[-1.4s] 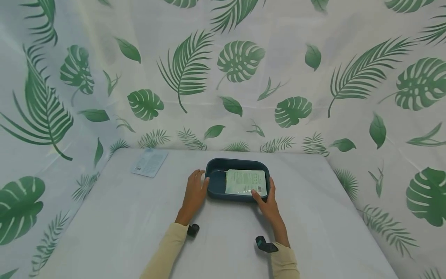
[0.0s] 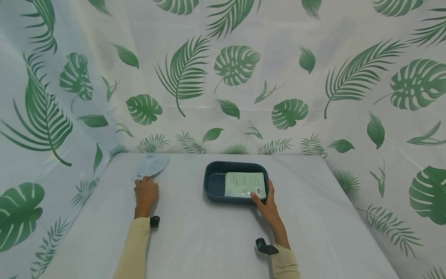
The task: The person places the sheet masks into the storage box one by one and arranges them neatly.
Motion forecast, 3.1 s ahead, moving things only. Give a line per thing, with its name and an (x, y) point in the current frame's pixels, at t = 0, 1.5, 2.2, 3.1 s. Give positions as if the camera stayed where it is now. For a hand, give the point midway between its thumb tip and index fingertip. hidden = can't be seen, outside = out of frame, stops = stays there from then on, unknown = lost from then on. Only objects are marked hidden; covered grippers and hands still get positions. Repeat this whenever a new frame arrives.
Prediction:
light blue sheet mask packet: (151, 167) (197, 174) (231, 184) (245, 184)
left hand: (162, 181) (193, 168) (229, 176) (236, 182)

